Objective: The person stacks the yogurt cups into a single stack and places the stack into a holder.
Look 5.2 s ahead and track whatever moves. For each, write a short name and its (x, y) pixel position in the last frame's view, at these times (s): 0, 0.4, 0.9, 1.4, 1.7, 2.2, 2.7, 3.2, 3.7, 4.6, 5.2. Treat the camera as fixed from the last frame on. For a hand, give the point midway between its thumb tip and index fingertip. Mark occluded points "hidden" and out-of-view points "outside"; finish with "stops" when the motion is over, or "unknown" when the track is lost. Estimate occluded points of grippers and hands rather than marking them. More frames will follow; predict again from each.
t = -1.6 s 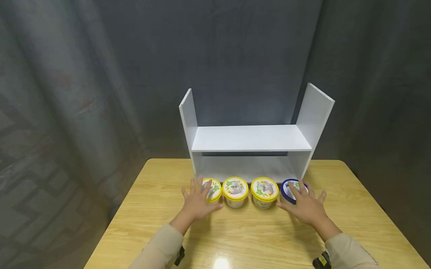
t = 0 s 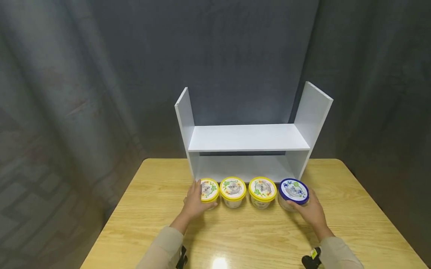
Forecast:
yogurt cup with yellow lid: (209, 192) (209, 193) (208, 192) (208, 192) (206, 191) (203, 189) (206, 185) (216, 182) (230, 179) (255, 178) (271, 176)
left hand: (210, 193) (208, 193) (207, 193) (208, 193) (206, 193) (203, 190) (204, 185) (215, 182) (229, 178) (255, 176) (272, 173)

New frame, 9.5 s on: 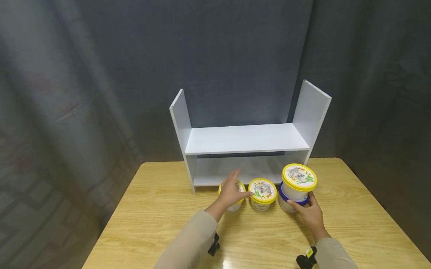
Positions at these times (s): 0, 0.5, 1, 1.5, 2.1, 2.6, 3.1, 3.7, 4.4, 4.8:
yogurt cup with yellow lid: (233, 196) (233, 196) (234, 194) (234, 194) (233, 194) (233, 194) (234, 192) (237, 186) (254, 177) (263, 171)
left hand: (249, 182) (240, 187) (235, 192) (232, 195) (232, 195) (232, 194) (233, 191) (236, 185) (253, 174) (263, 167)

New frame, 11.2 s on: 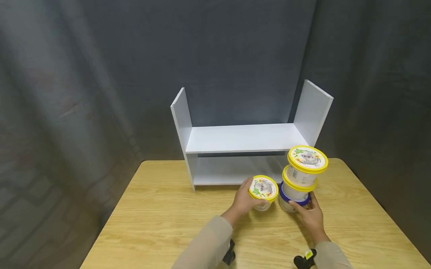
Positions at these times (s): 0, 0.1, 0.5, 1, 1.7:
yogurt cup with yellow lid: (263, 191) (263, 190) (265, 181) (269, 168) (286, 145)
left hand: (264, 190) (264, 188) (265, 179) (270, 165) (285, 140)

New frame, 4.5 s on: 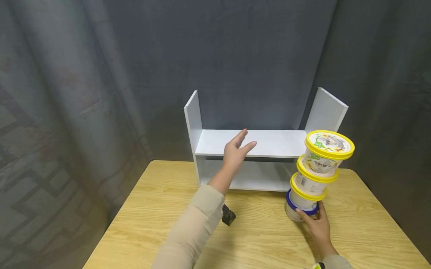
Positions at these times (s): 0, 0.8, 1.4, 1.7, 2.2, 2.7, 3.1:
left hand: (254, 134) (205, 141) (194, 137) (193, 134) (194, 136) (199, 135) (206, 130)

